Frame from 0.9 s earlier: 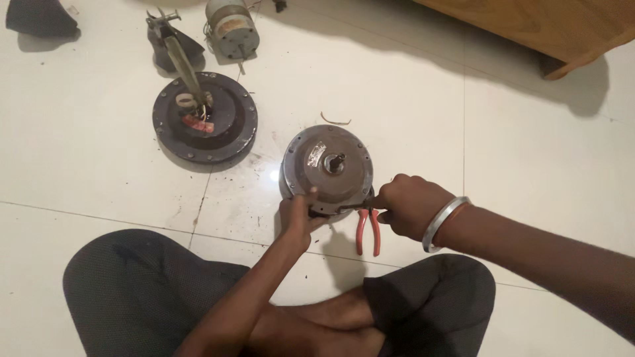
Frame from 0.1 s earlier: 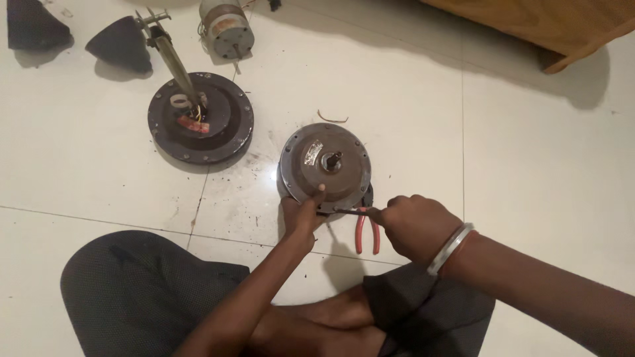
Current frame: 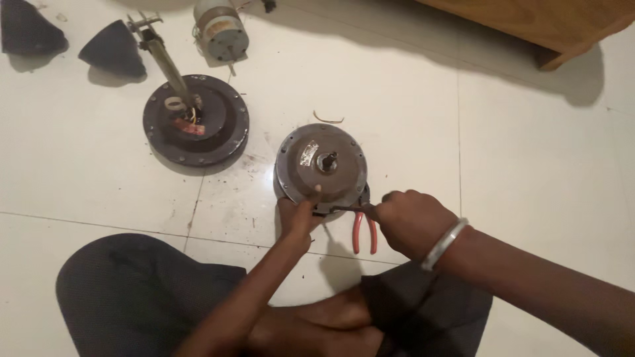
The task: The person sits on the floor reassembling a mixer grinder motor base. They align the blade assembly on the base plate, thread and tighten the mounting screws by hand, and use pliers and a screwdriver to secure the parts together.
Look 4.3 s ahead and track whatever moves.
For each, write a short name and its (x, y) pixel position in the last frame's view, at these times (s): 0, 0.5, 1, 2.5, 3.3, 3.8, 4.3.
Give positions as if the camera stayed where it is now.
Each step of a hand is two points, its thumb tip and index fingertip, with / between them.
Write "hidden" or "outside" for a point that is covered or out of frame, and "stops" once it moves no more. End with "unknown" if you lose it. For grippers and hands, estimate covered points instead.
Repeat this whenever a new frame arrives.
round brown metal motor housing: (320, 169) (321, 169) (315, 168) (320, 166) (320, 168) (323, 181) (322, 184)
dark-handled screwdriver: (365, 209) (357, 207) hidden (406, 242) (394, 254) (391, 261) (378, 272)
left hand: (322, 188)/(317, 188) (317, 191)/(313, 191) (307, 195)/(300, 195) (304, 179)/(270, 167) (302, 179)/(279, 176) (284, 183)/(258, 195) (304, 184)/(283, 197)
right hand: (396, 225)/(367, 210) (382, 221)/(385, 223) (347, 212)/(341, 209) (405, 253)/(411, 234) (405, 267)/(386, 261) (396, 278)/(390, 268) (386, 278)/(389, 268)

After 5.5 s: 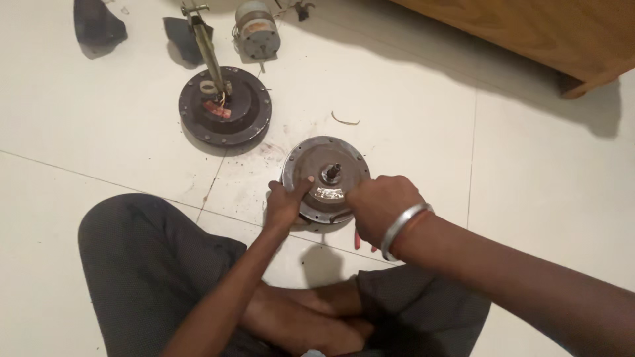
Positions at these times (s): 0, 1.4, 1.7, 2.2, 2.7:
right hand: (365, 216)/(373, 216) (367, 216)/(365, 212) (378, 223)/(391, 217) (362, 216)/(370, 207) (375, 228)/(381, 209)

